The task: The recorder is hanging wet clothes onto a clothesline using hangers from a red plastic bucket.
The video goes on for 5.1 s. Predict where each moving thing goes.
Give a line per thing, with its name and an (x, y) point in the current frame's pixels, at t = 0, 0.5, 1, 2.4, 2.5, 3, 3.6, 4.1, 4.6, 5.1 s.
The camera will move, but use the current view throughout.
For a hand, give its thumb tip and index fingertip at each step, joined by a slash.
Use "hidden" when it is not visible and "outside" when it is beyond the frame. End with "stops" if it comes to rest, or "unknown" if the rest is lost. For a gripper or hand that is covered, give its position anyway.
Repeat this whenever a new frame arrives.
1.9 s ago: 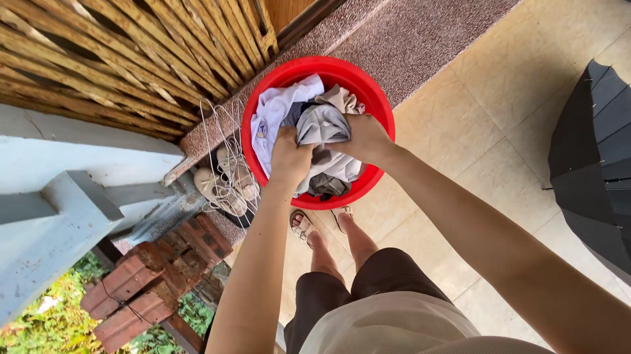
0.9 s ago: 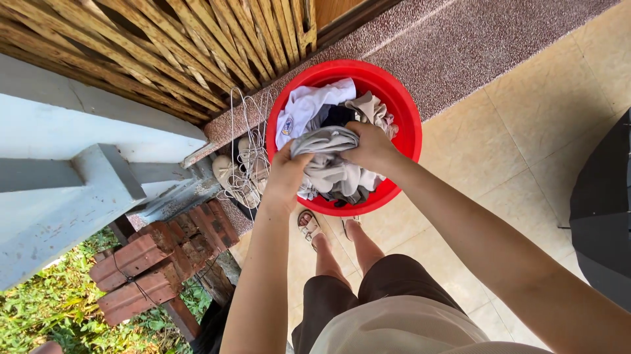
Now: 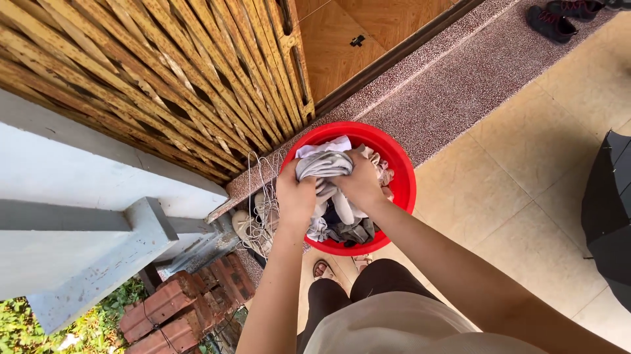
light grey zip jacket: (326, 175) (323, 188) (320, 196) (309, 196) (307, 199) (288, 184) (271, 198) (310, 189) (305, 186) (325, 154)
left hand: (310, 174)/(306, 159) (308, 187)/(309, 174) (295, 191)/(292, 177) (275, 162)/(296, 154) (278, 164)/(295, 157) (230, 185)/(234, 191) (231, 171)/(238, 168) (310, 210)/(268, 159) (295, 180)/(274, 134) (314, 128)/(313, 115)
right hand: (332, 176)/(338, 157) (330, 183)/(329, 161) (321, 188)/(311, 170) (318, 150)/(308, 140) (310, 156)/(307, 150) (433, 37)/(435, 43) (334, 198)/(318, 164) (285, 172)/(281, 161) (312, 135)/(306, 135) (348, 126)/(337, 107)

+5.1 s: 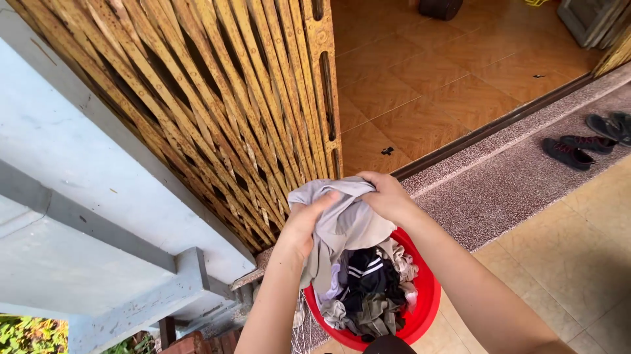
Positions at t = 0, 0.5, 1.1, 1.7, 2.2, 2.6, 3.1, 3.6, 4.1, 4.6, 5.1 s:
light grey zip jacket: (340, 218) (362, 210) (372, 210) (371, 221) (353, 224) (338, 241) (315, 260) (331, 255) (312, 236) stops
left hand: (334, 196)/(335, 188) (355, 184)/(351, 176) (378, 199)/(369, 180) (379, 209)/(368, 185) (344, 204)/(331, 192) (324, 220)/(336, 209) (293, 258)/(297, 256) (318, 272)/(324, 267) (283, 299)/(283, 299) (272, 286)/(274, 288) (270, 277)/(273, 279)
right hand: (360, 200)/(353, 185) (379, 180)/(371, 170) (390, 185)/(385, 175) (382, 191)/(381, 176) (367, 211)/(365, 190) (351, 209)/(345, 192) (370, 172)/(369, 173) (339, 242)/(339, 238) (303, 281)/(303, 278) (310, 286)/(312, 285) (299, 286)/(298, 282)

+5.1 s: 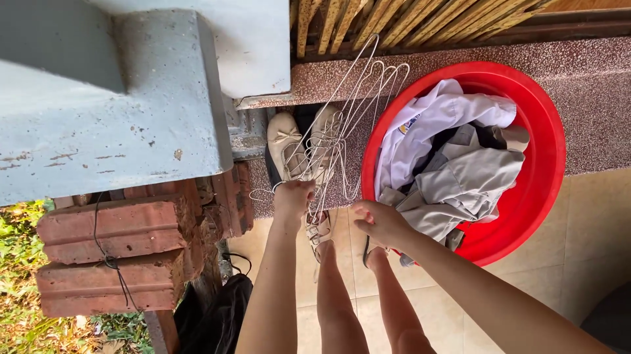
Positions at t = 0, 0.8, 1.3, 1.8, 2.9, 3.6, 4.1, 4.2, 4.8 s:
light grey zip jacket: (461, 187) (461, 187) (461, 187) (489, 218) hidden hidden hidden hidden hidden
white wire hanger: (325, 167) (407, 202) (484, 222) outside outside hidden hidden hidden hidden
left hand: (312, 183)/(315, 188) (322, 174)/(313, 170) (402, 191)/(395, 182) (447, 225)/(437, 213) unknown
right hand: (357, 223)/(354, 212) (404, 159)/(395, 164) (506, 185)/(509, 180) outside outside unknown

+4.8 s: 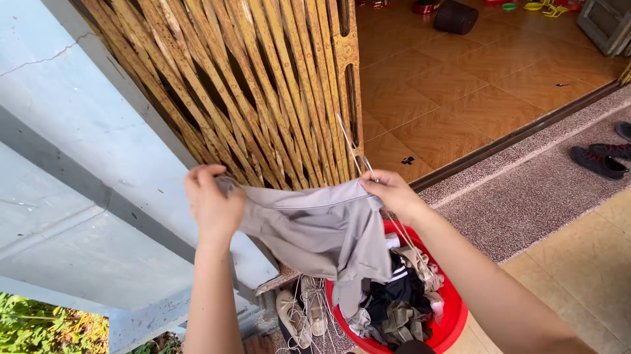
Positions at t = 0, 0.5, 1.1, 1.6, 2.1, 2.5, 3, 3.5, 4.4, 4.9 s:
light grey zip jacket: (320, 226) (351, 256) (319, 233) (351, 242) (323, 237) (293, 236) (288, 255) (293, 234) (316, 232) (326, 235)
white wire hanger: (375, 192) (382, 174) (385, 229) (346, 218) (331, 184) (307, 183) (284, 199) (303, 214) (352, 203) (355, 212)
left hand: (238, 188)/(225, 169) (319, 196)/(326, 203) (328, 183)/(329, 190) (332, 202)/(322, 203) (313, 182)/(313, 175) (278, 182)/(281, 172) (245, 199)/(249, 189) (290, 209)/(292, 201) (345, 262)/(355, 279) (350, 261)/(339, 257)
right hand: (362, 183)/(359, 185) (369, 150)/(367, 126) (378, 207)/(362, 196) (339, 198)/(335, 190) (379, 220)/(367, 240) (328, 252)/(322, 247) (357, 202)/(348, 205) (354, 184)/(346, 182) (355, 199)/(354, 195) (361, 209)/(360, 205)

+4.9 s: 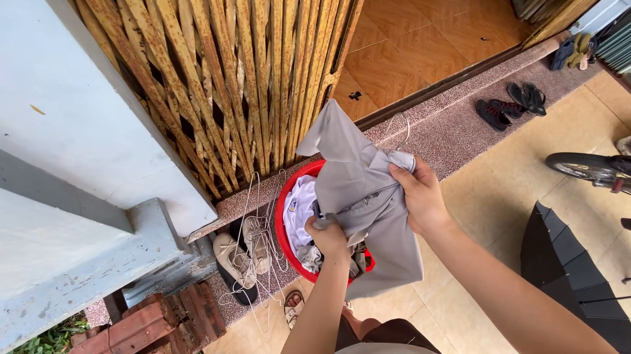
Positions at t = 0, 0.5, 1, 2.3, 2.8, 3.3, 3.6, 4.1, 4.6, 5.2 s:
light grey zip jacket: (365, 202) (358, 197) (347, 211) (363, 272) (373, 257) (386, 262) (387, 267) (383, 275) (397, 270) (405, 269)
white wire hanger: (383, 169) (377, 178) (391, 200) hidden hidden hidden hidden hidden hidden hidden
left hand: (335, 222)/(320, 217) (329, 207)/(343, 203) (283, 184)/(281, 181) (341, 246)/(338, 228) (343, 263)/(350, 252) (365, 242)/(361, 234) (358, 235)/(358, 230) (350, 233)/(359, 229) (367, 234)/(371, 231) (389, 234)/(386, 233)
right hand: (394, 166)/(389, 161) (386, 177)/(383, 170) (405, 199)/(405, 192) (368, 246)/(341, 234) (372, 220)/(365, 216) (374, 239)/(389, 228) (401, 183)/(382, 216) (387, 221)/(374, 216) (389, 237)/(382, 236) (394, 231)/(390, 230)

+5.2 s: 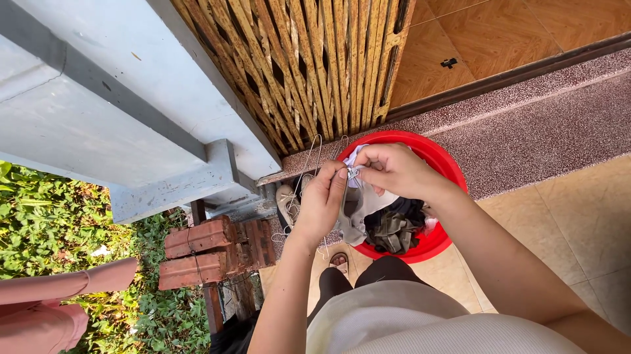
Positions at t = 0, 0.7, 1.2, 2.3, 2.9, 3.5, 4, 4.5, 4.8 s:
light grey zip jacket: (357, 206) (357, 196) (361, 195) (362, 180) (368, 180) (365, 178) (350, 190) (372, 165) (372, 167)
left hand: (345, 173)/(347, 173) (341, 161)/(337, 173) (356, 163)/(359, 173) (360, 147)/(365, 158) (361, 145)/(364, 157) (360, 149)/(362, 153) (374, 181)/(374, 187) (365, 174)/(368, 181) (369, 183)/(366, 195)
right hand: (358, 176)/(356, 174) (358, 161)/(363, 165) (365, 159)/(365, 159) (373, 132)/(370, 133) (365, 140)/(370, 143) (371, 147)/(373, 145) (380, 170)/(378, 165) (374, 182)/(373, 185) (376, 185)/(381, 187)

